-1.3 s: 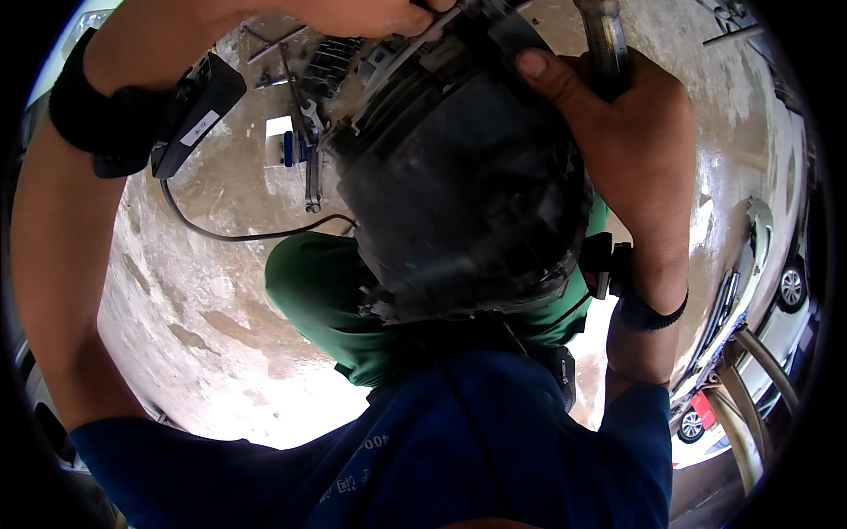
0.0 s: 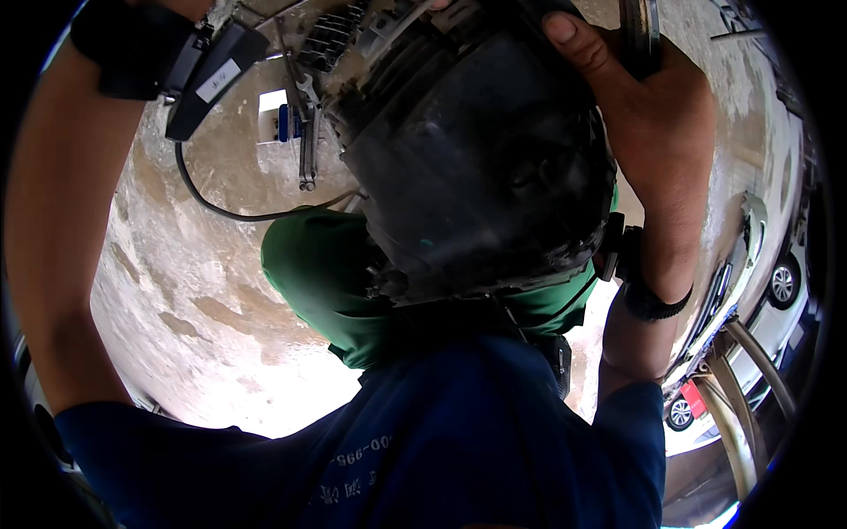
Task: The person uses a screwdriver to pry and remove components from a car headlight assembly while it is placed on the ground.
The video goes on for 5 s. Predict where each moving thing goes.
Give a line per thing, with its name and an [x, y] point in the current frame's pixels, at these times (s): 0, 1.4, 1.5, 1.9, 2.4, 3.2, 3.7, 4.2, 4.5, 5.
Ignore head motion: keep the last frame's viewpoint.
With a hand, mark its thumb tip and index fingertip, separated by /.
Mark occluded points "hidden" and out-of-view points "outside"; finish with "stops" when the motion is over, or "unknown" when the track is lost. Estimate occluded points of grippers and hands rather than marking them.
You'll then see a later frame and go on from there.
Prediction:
car headlight assembly: [474, 152] [482, 145] [488, 142] [459, 136] [453, 137] [451, 141] [455, 139] [442, 135] [440, 137] [426, 141]
flathead screwdriver: [641, 32] [594, 43] [594, 60] [530, 26] [559, 61] [540, 49] [548, 66] [514, 48] [511, 41] [487, 43]
left hand: outside outside outside outside outside outside outside [368, 30]/[366, 6] [383, 21]/[378, 1] [340, 18]/outside
right hand: [550, 19]/[597, 56] [672, 85]/[683, 58] [652, 97]/[663, 62] [577, 45]/[585, 23] [627, 108]/[644, 74] [608, 85]/[631, 62] [608, 104]/[622, 78] [571, 72]/[576, 47] [566, 66]/[574, 38] [537, 70]/[547, 43]

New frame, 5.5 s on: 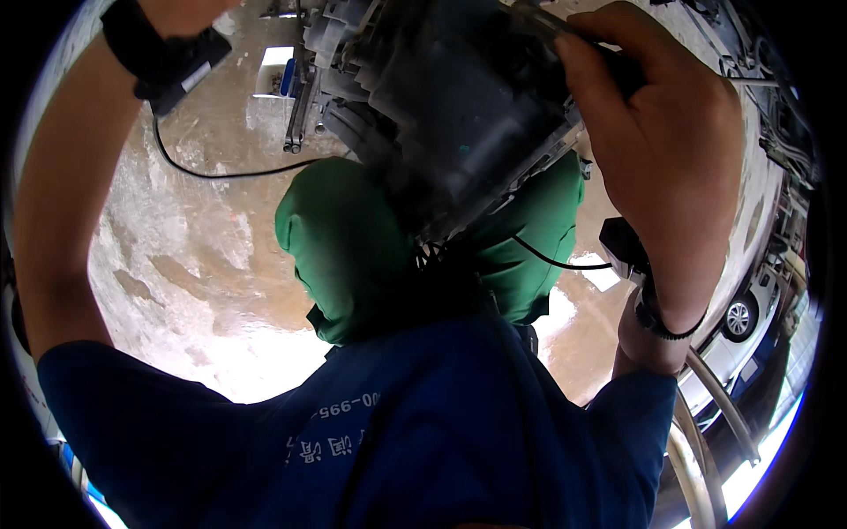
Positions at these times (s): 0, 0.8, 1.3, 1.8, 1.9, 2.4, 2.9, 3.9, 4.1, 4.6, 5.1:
car headlight assembly: [453, 103] [433, 102] [428, 86] [423, 61] [430, 61] [435, 63] [439, 72] [491, 98] [552, 109] [678, 215] [641, 313]
flathead screwdriver: [523, 29] [488, 23] [481, 13] outside outside outside outside [613, 34] [674, 91] [708, 283] [680, 369]
left hand: outside outside outside outside outside outside outside [455, 40]/[446, 10] [506, 44]/[496, 15] [575, 20]/[570, 9] [587, 30]/[579, 23]

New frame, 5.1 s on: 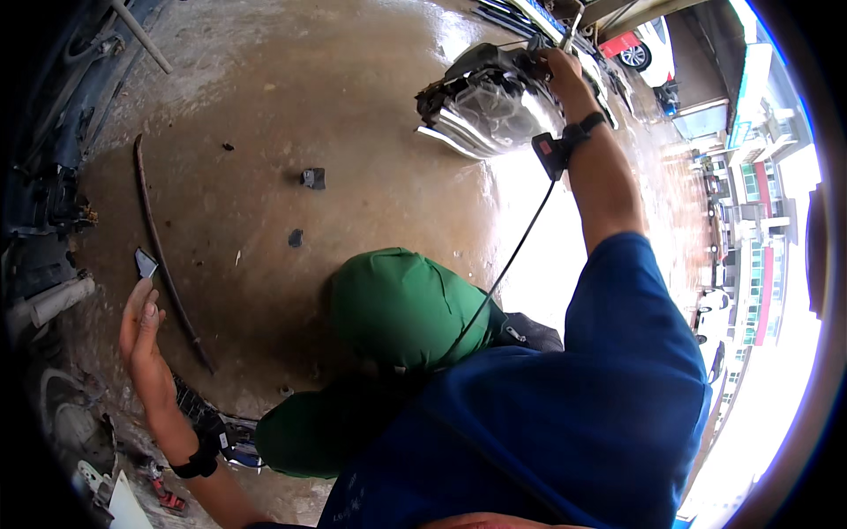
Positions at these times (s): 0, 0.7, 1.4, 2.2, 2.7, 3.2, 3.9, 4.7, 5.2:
car headlight assembly: [487, 103] [481, 77] stops
flathead screwdriver: [570, 36] [457, 141] [46, 199] [118, 378] [130, 372] [181, 411] [196, 417] [170, 420] [165, 415]
left hand: [146, 305]/[145, 284] [132, 339]/[132, 318] [58, 350]/[64, 311] [92, 365]/[91, 352] unknown
right hand: [535, 53]/[538, 58] [466, 153]/[467, 156] [82, 248]/[97, 274] [143, 386]/[151, 389] [156, 383]/[167, 385] [205, 412]/[213, 407] [220, 418]/[228, 415] [195, 429]/[212, 429] [192, 427]/[208, 427]

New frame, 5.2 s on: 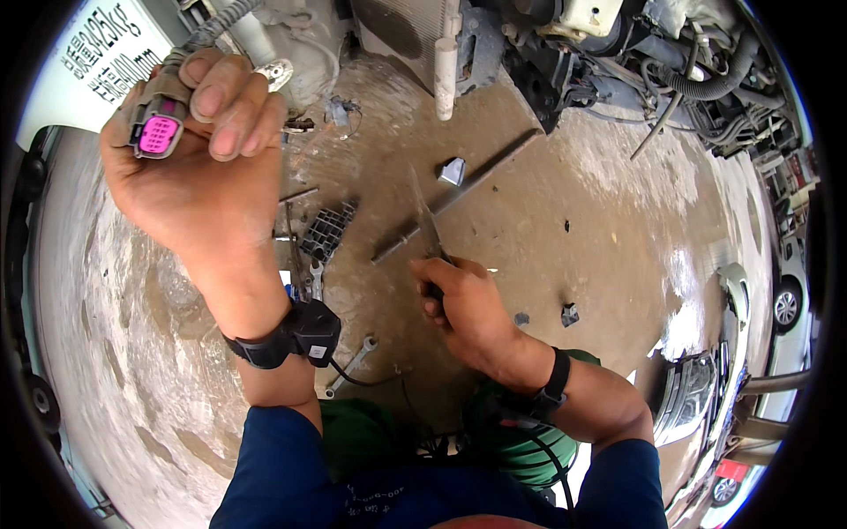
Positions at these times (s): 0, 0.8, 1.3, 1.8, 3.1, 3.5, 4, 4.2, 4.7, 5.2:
flathead screwdriver: [430, 231] [414, 244] [484, 278] [530, 148] [553, 131] [541, 141] [551, 148] [552, 159] [534, 169] [524, 190]
wiring harness plug with pink insert: [159, 128] [162, 165] [307, 138] [473, 137] [395, 123] stops
left hand: [132, 104]/[185, 87] [130, 129]/[177, 111] [498, 132]/[486, 133] [537, 186]/[518, 175] [515, 178]/[507, 169] [511, 177]/[503, 169] [529, 182]/[519, 176] [533, 187]/[524, 180] [524, 191]/[525, 177] [513, 198]/[519, 184]
right hand: [422, 265]/[426, 285] [413, 274]/[416, 291] [487, 244]/[479, 255] [565, 235]/[551, 211] [582, 260]/[592, 230] [559, 253]/[569, 226] [561, 239]/[562, 217] [564, 238]/[557, 217] [531, 232]/[530, 214] [517, 234]/[512, 228]

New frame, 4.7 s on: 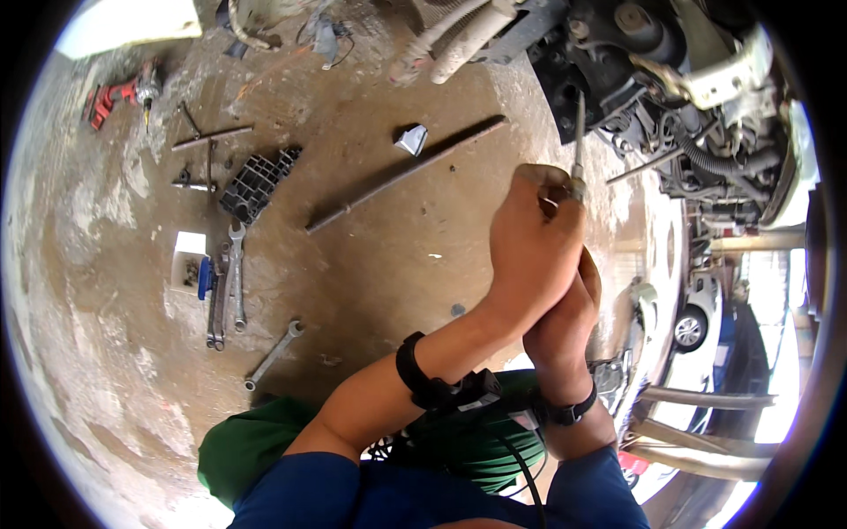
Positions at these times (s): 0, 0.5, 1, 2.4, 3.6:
flathead screwdriver: [577, 183] [555, 199] [552, 202] [568, 183] [574, 197]
left hand: [563, 204]/[564, 188] [543, 205]/[550, 191] [546, 207]/[553, 198] [569, 216]/[571, 210] [580, 213]/[573, 226]
right hand: [557, 250]/[548, 225] [538, 246]/[526, 235] [537, 250]/[527, 237] [541, 252]/[532, 221] [549, 254]/[539, 218]

